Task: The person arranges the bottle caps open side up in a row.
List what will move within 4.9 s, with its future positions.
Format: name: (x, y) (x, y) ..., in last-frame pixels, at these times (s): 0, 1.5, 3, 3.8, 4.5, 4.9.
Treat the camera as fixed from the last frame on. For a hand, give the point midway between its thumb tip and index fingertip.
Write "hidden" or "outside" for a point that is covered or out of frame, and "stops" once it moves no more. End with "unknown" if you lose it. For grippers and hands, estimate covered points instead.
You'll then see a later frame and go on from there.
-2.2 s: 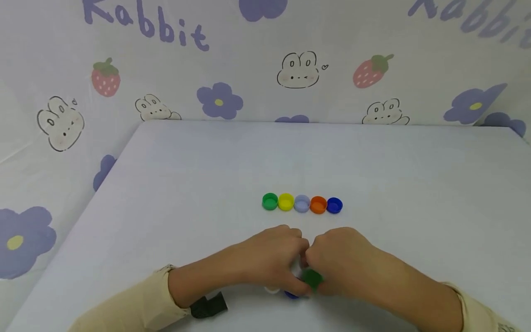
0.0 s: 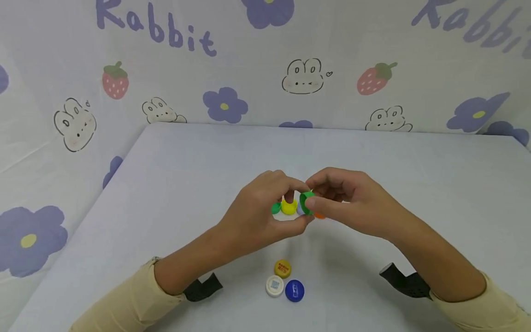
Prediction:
green bottle cap: (308, 202) (274, 224) (270, 220) stops
left hand: (308, 202) (274, 228) (268, 228) (279, 256) stops
right hand: (307, 197) (286, 224) (291, 225) (292, 261) stops

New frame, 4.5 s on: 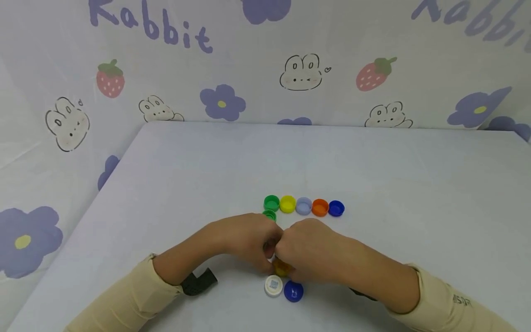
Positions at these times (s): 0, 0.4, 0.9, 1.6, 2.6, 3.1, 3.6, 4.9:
golden yellow bottle cap with red print: (281, 267) (281, 266) (285, 269) (289, 269) (288, 226) (286, 222) stops
left hand: (276, 255) (277, 255) (278, 255) (282, 256) (284, 227) (284, 230) (289, 273) (295, 262)
right hand: (293, 257) (292, 258) (285, 251) (294, 260) (303, 222) (300, 218) (307, 270) (303, 260)

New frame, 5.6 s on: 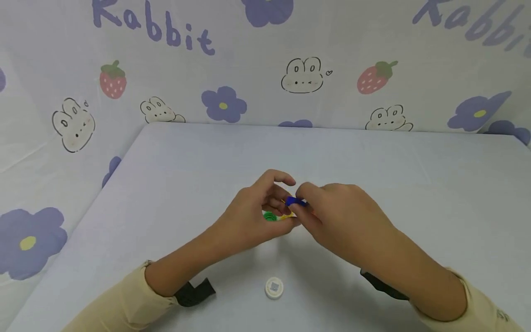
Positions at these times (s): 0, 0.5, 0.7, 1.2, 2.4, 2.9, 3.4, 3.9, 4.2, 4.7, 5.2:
dark blue bottle cap with white print: (295, 202) (295, 196) (296, 196) (301, 225) (307, 236) (305, 222) stops
left hand: (298, 202) (298, 196) (297, 197) (300, 225) (297, 235) (292, 220) (292, 220) (293, 220) (285, 239) (272, 278) (274, 278)
right hand: (301, 206) (301, 194) (302, 194) (308, 226) (312, 231) (311, 221) (313, 220) (314, 221) (304, 246) (286, 278) (285, 277)

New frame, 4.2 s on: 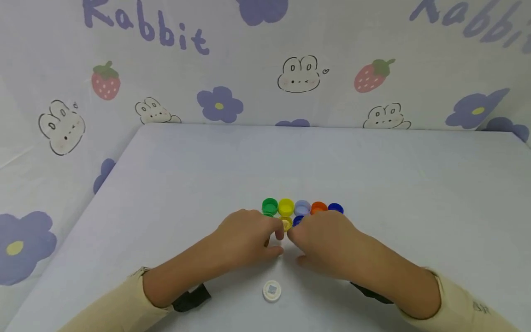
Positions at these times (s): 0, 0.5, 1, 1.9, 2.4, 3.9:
white bottle cap with QR code: (272, 290) (272, 290) (271, 290) (273, 254) (275, 233) (320, 242)
left hand: (283, 241) (270, 281) (272, 281) (280, 243) (279, 230) (317, 242)
right hand: (302, 248) (284, 281) (283, 280) (278, 245) (294, 229) (327, 244)

